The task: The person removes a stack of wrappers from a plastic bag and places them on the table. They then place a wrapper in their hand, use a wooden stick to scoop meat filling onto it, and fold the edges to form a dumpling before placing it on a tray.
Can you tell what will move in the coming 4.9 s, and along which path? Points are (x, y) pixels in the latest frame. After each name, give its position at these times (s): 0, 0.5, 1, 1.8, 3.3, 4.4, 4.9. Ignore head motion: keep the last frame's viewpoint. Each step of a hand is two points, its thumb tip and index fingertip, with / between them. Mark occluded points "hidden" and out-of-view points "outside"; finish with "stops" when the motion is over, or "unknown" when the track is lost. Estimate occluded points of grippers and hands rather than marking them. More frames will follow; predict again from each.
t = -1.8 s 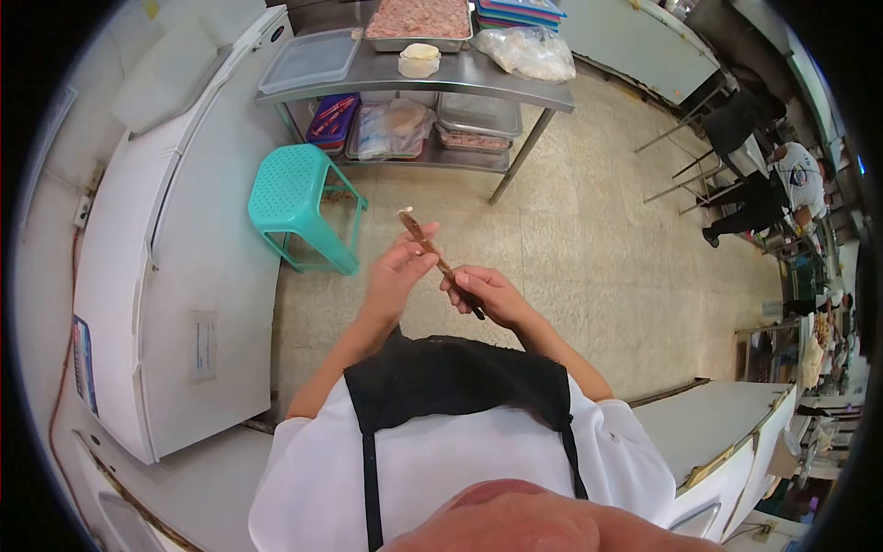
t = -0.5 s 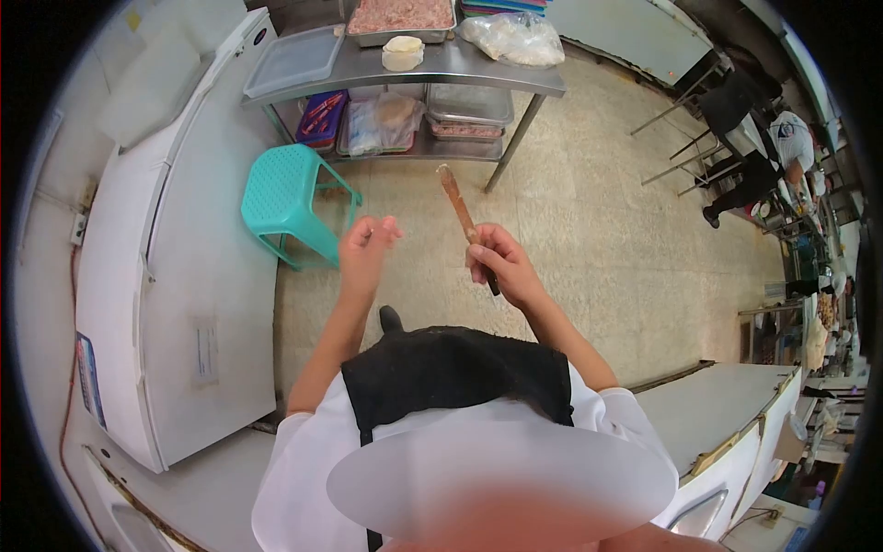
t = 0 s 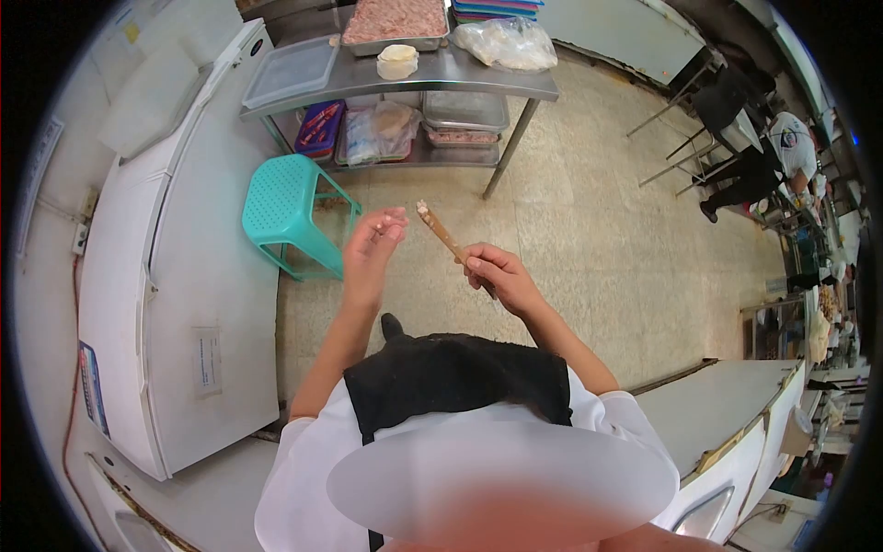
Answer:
wooden spreading stick: (454, 248) (450, 275) (453, 271) (450, 281) (461, 305) (389, 246) (363, 144)
left hand: (395, 231)/(396, 218) (410, 249)/(414, 237) (414, 246)/(420, 235) (410, 258)/(419, 247) (449, 289)/(453, 283) (366, 230)/(370, 218) (342, 125)/(350, 123)
right hand: (472, 259)/(459, 259) (475, 287)/(459, 284) (479, 284)/(463, 280) (470, 297)/(457, 295) (476, 324)/(460, 324) (402, 261)/(396, 256) (375, 155)/(369, 155)

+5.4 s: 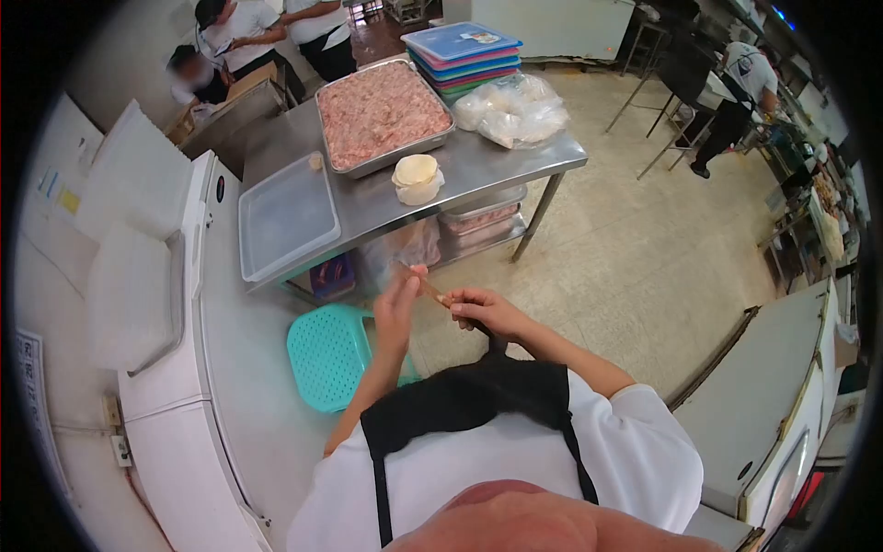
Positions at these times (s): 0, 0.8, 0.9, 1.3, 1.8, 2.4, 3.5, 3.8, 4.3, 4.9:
wooden spreading stick: (439, 297) (461, 144) (464, 139) (453, 116) (409, 112) (412, 146) (406, 127) (410, 117) (412, 132) (400, 112)
round dumpling wrapper: hidden hidden hidden hidden (405, 156) (375, 138) (357, 142) (359, 148) (370, 138) (365, 128)
left hand: (414, 282)/(419, 270) (432, 151)/(429, 146) (434, 160)/(429, 150) (432, 160)/(426, 146) (394, 147)/(398, 149) (371, 135)/(367, 132) (349, 138)/(343, 136) (356, 146)/(350, 142) (369, 136)/(363, 130) (351, 125)/(352, 121)
right hand: (454, 306)/(439, 301) (474, 148)/(463, 156) (476, 140)/(465, 149) (470, 123)/(466, 121) (424, 114)/(420, 111) (418, 144)/(414, 145) (418, 128)/(416, 127) (424, 115)/(419, 116) (416, 131)/(414, 135) (409, 113)/(401, 117)

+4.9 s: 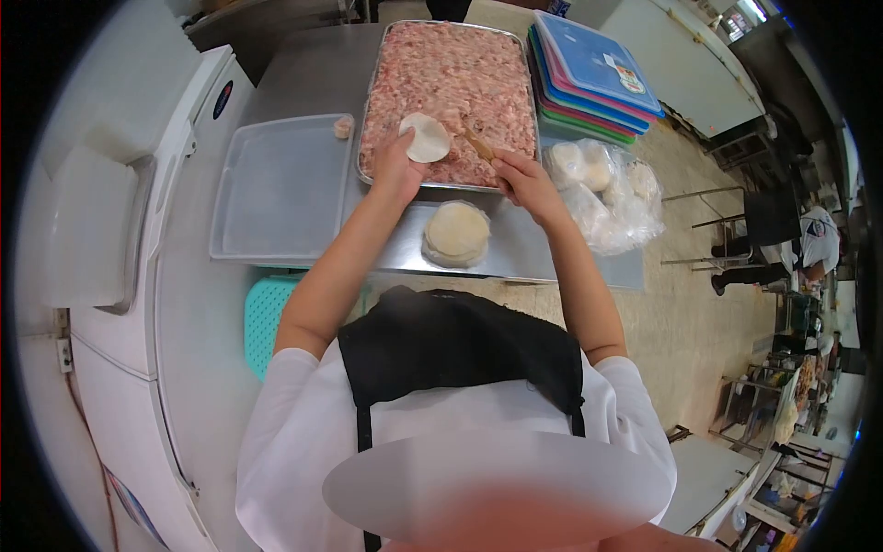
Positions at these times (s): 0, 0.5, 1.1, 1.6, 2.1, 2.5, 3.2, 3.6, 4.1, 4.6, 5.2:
wooden spreading stick: (484, 150) (489, 158) (470, 155) (530, 110) (500, 155) (513, 130) (494, 128) (507, 129) (515, 142) (514, 119) (487, 157)
round dumpling wrapper: (425, 138) (401, 126) (394, 135) (378, 118) (412, 112) (441, 107) (445, 107) (426, 129) (427, 120) (423, 122) (448, 138)
left hand: (408, 126)/(413, 115) (364, 106)/(390, 96) (361, 104)/(406, 107) (394, 125)/(389, 105) (434, 127)/(420, 106) (455, 121)/(448, 95) (469, 130)/(470, 98) (442, 137)/(435, 127) (447, 134)/(445, 119) (441, 110)/(448, 113) (468, 164)/(468, 137)
right hand: (496, 162)/(482, 155) (508, 173)/(506, 156) (503, 173)/(501, 163) (545, 125)/(549, 127) (508, 159)/(510, 170) (526, 141)/(519, 144) (518, 151)/(517, 135) (531, 153)/(528, 139) (530, 166)/(529, 159) (528, 150)/(526, 136) (512, 177)/(506, 166)

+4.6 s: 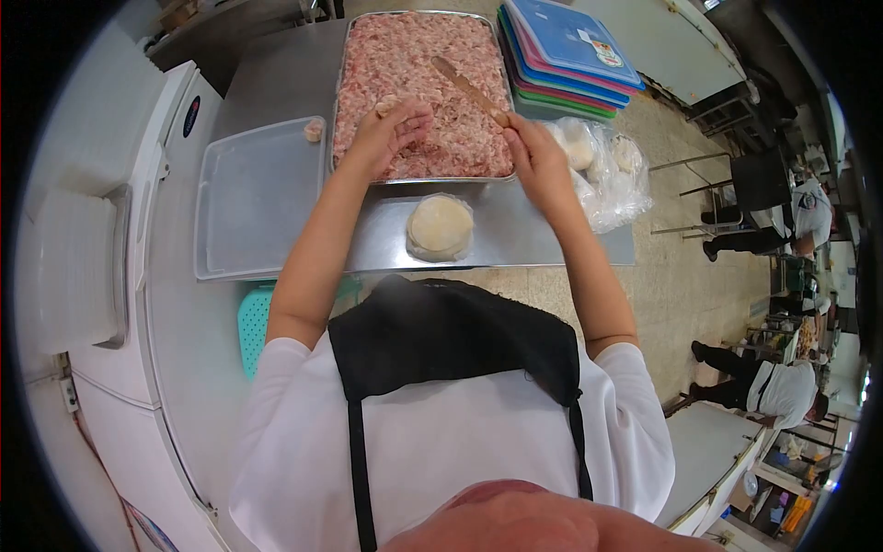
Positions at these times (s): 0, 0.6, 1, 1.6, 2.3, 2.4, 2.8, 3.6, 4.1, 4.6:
wooden spreading stick: (488, 106) (462, 149) (481, 148) (473, 137) (481, 110) (475, 124) (484, 123) (461, 141) (450, 151) (458, 121)
round dumpling wrapper: (393, 117) (420, 133) (416, 131) (408, 133) (369, 127) (369, 130) (402, 123) (399, 128) (398, 135) (380, 127)
left hand: (411, 103)/(419, 105) (443, 158)/(441, 129) (434, 156)/(428, 127) (438, 153)/(426, 133) (385, 138)/(371, 122) (389, 144)/(372, 122) (426, 139)/(414, 106) (429, 146)/(419, 132) (428, 158)/(420, 130) (402, 144)/(390, 115)
right hand: (506, 137)/(502, 123) (491, 167)/(484, 156) (515, 158)/(509, 145) (506, 155)/(499, 142) (492, 112)/(510, 119) (488, 123)/(507, 131) (505, 132)/(503, 140) (488, 158)/(485, 144) (484, 168)/(476, 159) (497, 142)/(494, 129)

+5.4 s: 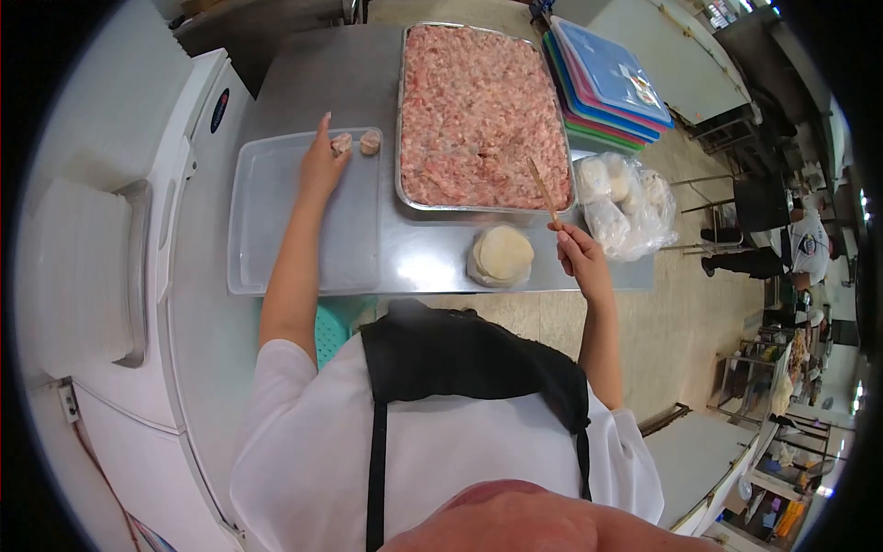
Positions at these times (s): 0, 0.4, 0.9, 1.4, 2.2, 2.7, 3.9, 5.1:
wooden spreading stick: (549, 204) (555, 205) (643, 186) (674, 198) (632, 161) (564, 141) (548, 169) (542, 171)
round dumpling wrapper: hidden hidden hidden hidden hidden (521, 246) (489, 203) (495, 164)
blue plastic lid with sticker: (611, 72) (611, 72) (611, 72) (624, 79) (627, 88) stops
left hand: (349, 152)/(328, 115) (358, 150)/(343, 112) (578, 126)/(584, 103) (599, 101)/(600, 93) (605, 117)/(609, 97) (518, 267)/(520, 246) (485, 195)/(479, 180) (479, 138)/(489, 135)
right hand: (562, 233)/(550, 228) (566, 234)/(558, 225) (637, 202)/(627, 200) (669, 215)/(657, 210) (636, 179)/(630, 166) (575, 145)/(581, 150) (567, 180)/(571, 183) (565, 186)/(561, 172)

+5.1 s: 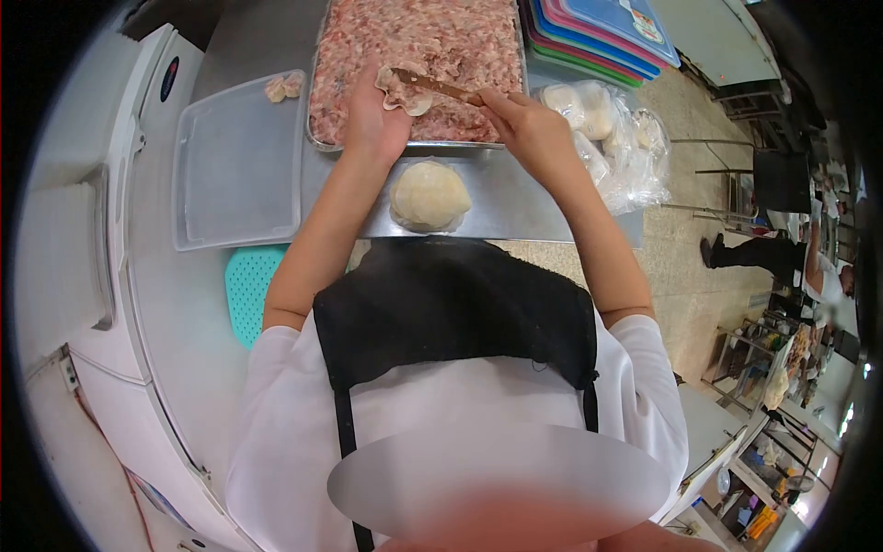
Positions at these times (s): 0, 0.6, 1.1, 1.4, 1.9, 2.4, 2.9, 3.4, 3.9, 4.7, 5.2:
wooden spreading stick: (458, 94) (447, 104) (467, 68) (458, 92) (443, 101) (448, 109) (505, 84) (450, 91) (467, 92) (476, 85) (503, 72)
round dumpling wrapper: (404, 91) (398, 78) (391, 61) (411, 76) (388, 93) (400, 86) (379, 78) (377, 80) (308, 91) (255, 91) (251, 86)
left hand: (376, 63)/(400, 59) (348, 48)/(399, 52) (372, 49)/(394, 36) (424, 109)/(437, 60) (410, 102)/(399, 91) (417, 113)/(419, 76) (414, 100)/(406, 78) (403, 98)/(394, 78) (335, 106)/(324, 86) (266, 94)/(240, 71) (426, 192)/(434, 168)
right hand: (491, 111)/(487, 94) (484, 122)/(476, 105) (499, 91)/(492, 82) (507, 114)/(499, 105) (488, 120)/(480, 103) (492, 128)/(483, 110) (538, 108)/(532, 96) (501, 109)/(493, 90) (501, 112)/(493, 97) (501, 113)/(498, 100) (518, 77)/(534, 88)

